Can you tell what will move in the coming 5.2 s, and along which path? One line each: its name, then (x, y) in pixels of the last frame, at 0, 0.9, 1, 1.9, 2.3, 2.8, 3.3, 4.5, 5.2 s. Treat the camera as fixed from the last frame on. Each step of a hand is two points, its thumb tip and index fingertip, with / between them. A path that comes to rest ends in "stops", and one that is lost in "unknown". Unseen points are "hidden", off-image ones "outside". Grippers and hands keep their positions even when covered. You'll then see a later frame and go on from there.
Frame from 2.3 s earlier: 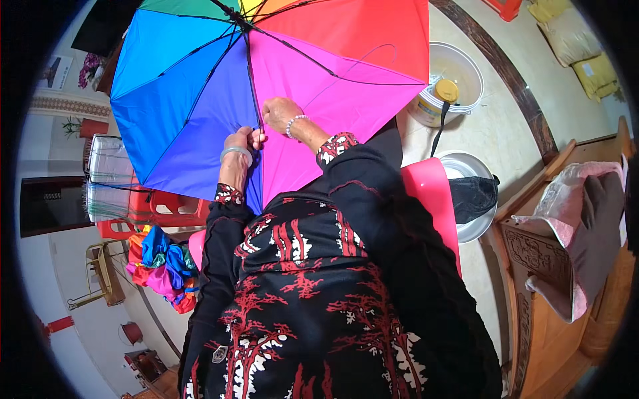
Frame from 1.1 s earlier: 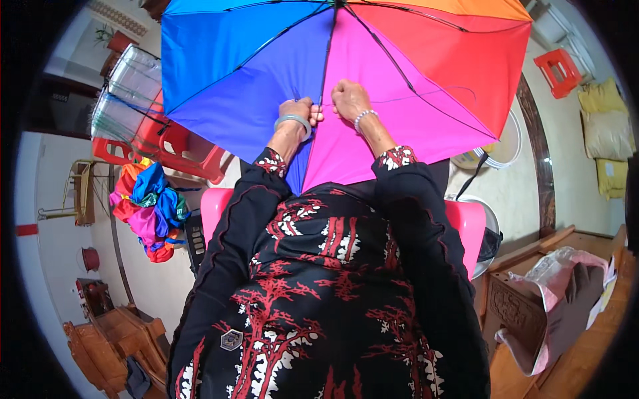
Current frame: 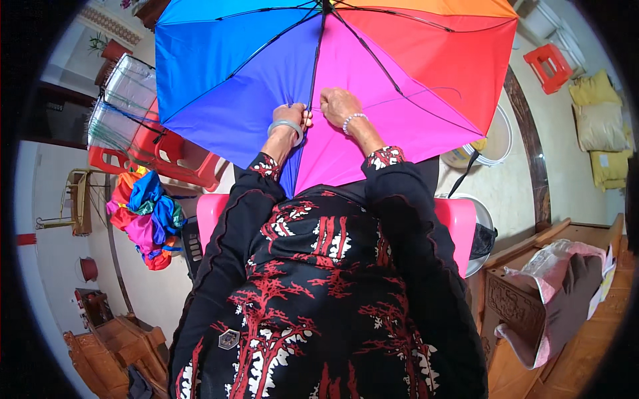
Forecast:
sewing needle with dark thread: (321, 101) (308, 107) (316, 106) (318, 93) (311, 103) (311, 103) (309, 103) (307, 103) (362, 42)
left hand: (304, 103)/(306, 107) (300, 103)/(303, 107) (299, 104)/(302, 106) (293, 101)/(297, 106) (292, 102)/(297, 107) (289, 102)/(297, 108) (289, 102)/(295, 107) (291, 100)/(296, 105) (311, 102)/(313, 111)
right hand: (326, 104)/(327, 104) (316, 104)/(319, 104) (319, 105)/(322, 104) (324, 84)/(323, 83) (314, 103)/(315, 110) (315, 104)/(314, 112) (314, 104)/(311, 108) (313, 104)/(311, 108) (377, 29)/(378, 32)

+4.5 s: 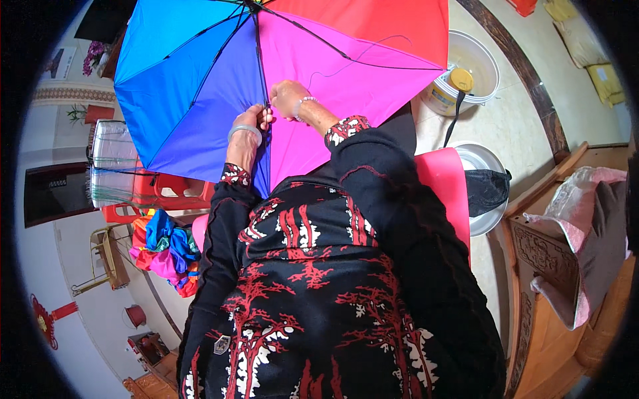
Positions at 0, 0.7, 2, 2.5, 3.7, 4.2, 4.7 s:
sewing needle with dark thread: (271, 102) (280, 27) hidden (289, 110) (225, 1) outside outside
small thread snips: hidden (267, 104) hidden (279, 97) (283, 94) (288, 98) (280, 94)
left hand: (257, 104)/(263, 107) (275, 99)/(281, 107) (291, 101)/(289, 103) (285, 99)/(293, 106) (292, 99)/(286, 103) (294, 91)/(293, 92) (284, 100)/(277, 105)
right hand: (276, 101)/(276, 105) (288, 8)/(292, 10) (163, 219)/(160, 216) (295, 116)/(297, 111) outside outside unknown

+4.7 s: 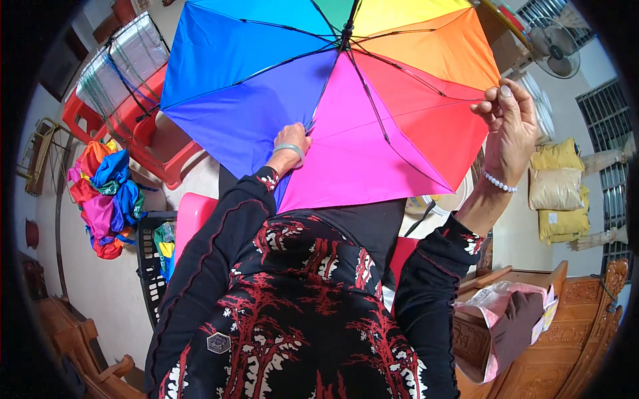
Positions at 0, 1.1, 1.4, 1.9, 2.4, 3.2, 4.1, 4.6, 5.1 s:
sewing needle with dark thread: (493, 92) (335, 118) (318, 134) (305, 134) (302, 136) (303, 135) (312, 128) (302, 129) (462, 106)
small thread snips: (309, 128) (296, 131) (286, 127) (283, 123) (284, 125) (287, 129) (290, 129) (297, 128) (296, 130)
left hand: (308, 136)/(298, 134) (299, 137)/(297, 142) (291, 133)/(292, 142) (290, 131)/(293, 139) (291, 131)/(293, 138) (297, 136)/(298, 142) (296, 134)/(298, 139) (307, 138)/(306, 139) (302, 134)/(305, 138)
right hand: (511, 91)/(505, 83) (337, 113)/(335, 114) (321, 130)/(321, 133) (310, 136)/(312, 134) (306, 142)/(308, 141) (306, 135)/(309, 137) (315, 131)/(316, 132) (308, 126)/(310, 128) (479, 100)/(478, 104)

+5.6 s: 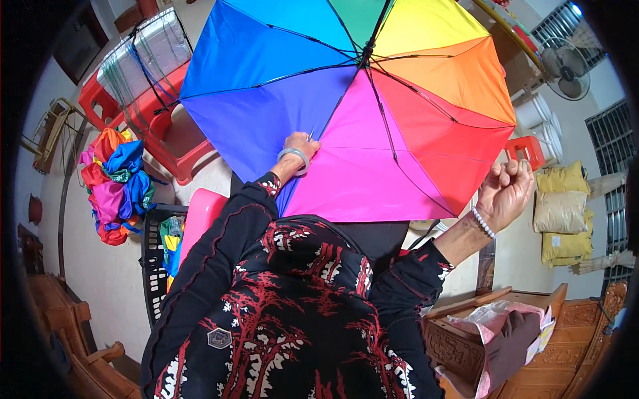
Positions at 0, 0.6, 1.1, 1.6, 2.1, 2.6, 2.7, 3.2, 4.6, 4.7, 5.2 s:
sewing needle with dark thread: (509, 161) (394, 130) (322, 145) (325, 148) (413, 104) (489, 155) (473, 152) (337, 136) (320, 145) stops
left hand: (319, 143)/(311, 148) (315, 142)/(308, 150) (309, 139)/(308, 150) (311, 137)/(308, 144) (311, 141)/(309, 151) (315, 142)/(310, 147) (313, 142)/(307, 146) (309, 141)/(309, 150) (307, 137)/(308, 147) (307, 137)/(308, 148) (312, 142)/(312, 150)
right hand: (526, 164)/(524, 165) (397, 130)/(394, 131) (326, 152)/(328, 150) (329, 151)/(332, 149) (422, 101)/(419, 100) (501, 151)/(497, 152) (477, 148)/(474, 151) (339, 137)/(338, 138) (322, 154)/(324, 150) (321, 153)/(324, 150) (321, 144)/(323, 145)

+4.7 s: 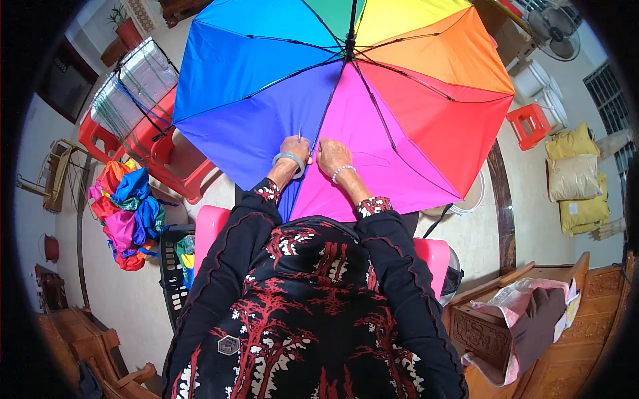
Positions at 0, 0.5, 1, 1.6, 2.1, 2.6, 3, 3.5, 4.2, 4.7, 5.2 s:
sewing needle with dark thread: (319, 145) (318, 143) (328, 144) (323, 144) (322, 142) (321, 142) (316, 143) (319, 135) (320, 144) (393, 112) (480, 106)
right hand: (322, 152)/(324, 149) (320, 144)/(323, 145) (326, 150)/(330, 148) (324, 153)/(328, 149) (322, 151)/(327, 147) (323, 150)/(325, 144) (321, 145)/(321, 143) (323, 138)/(326, 141) (323, 147)/(323, 150) (417, 96)/(414, 98) (493, 101)/(491, 104)

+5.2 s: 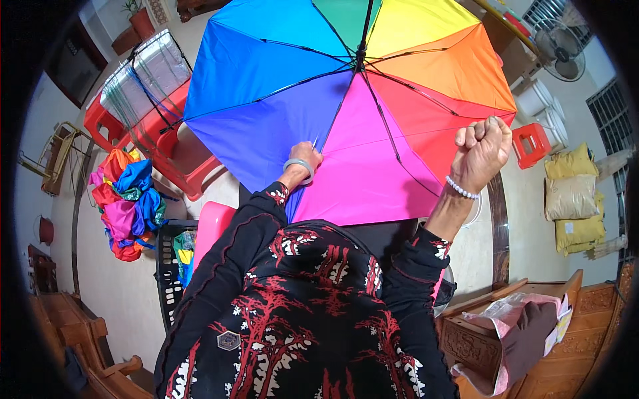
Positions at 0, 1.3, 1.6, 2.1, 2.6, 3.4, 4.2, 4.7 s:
sewing needle with dark thread: (483, 124) (500, 109) (493, 91) (348, 138) (322, 152) (380, 120) (360, 137) (320, 156)
small thread snips: (316, 143) (318, 142) (324, 146) (303, 131) (307, 133) (315, 137) (302, 133) (308, 133)
left hand: (317, 154)/(312, 156) (317, 155)/(312, 153) (328, 152)/(321, 151) (318, 136)/(317, 141) stops
right hand: (495, 120)/(493, 122) (511, 104)/(509, 104) (506, 88)/(503, 84) (355, 136)/(354, 134) (322, 162)/(325, 158) (386, 114)/(386, 115) (365, 136)/(365, 137) (319, 166)/(321, 165)

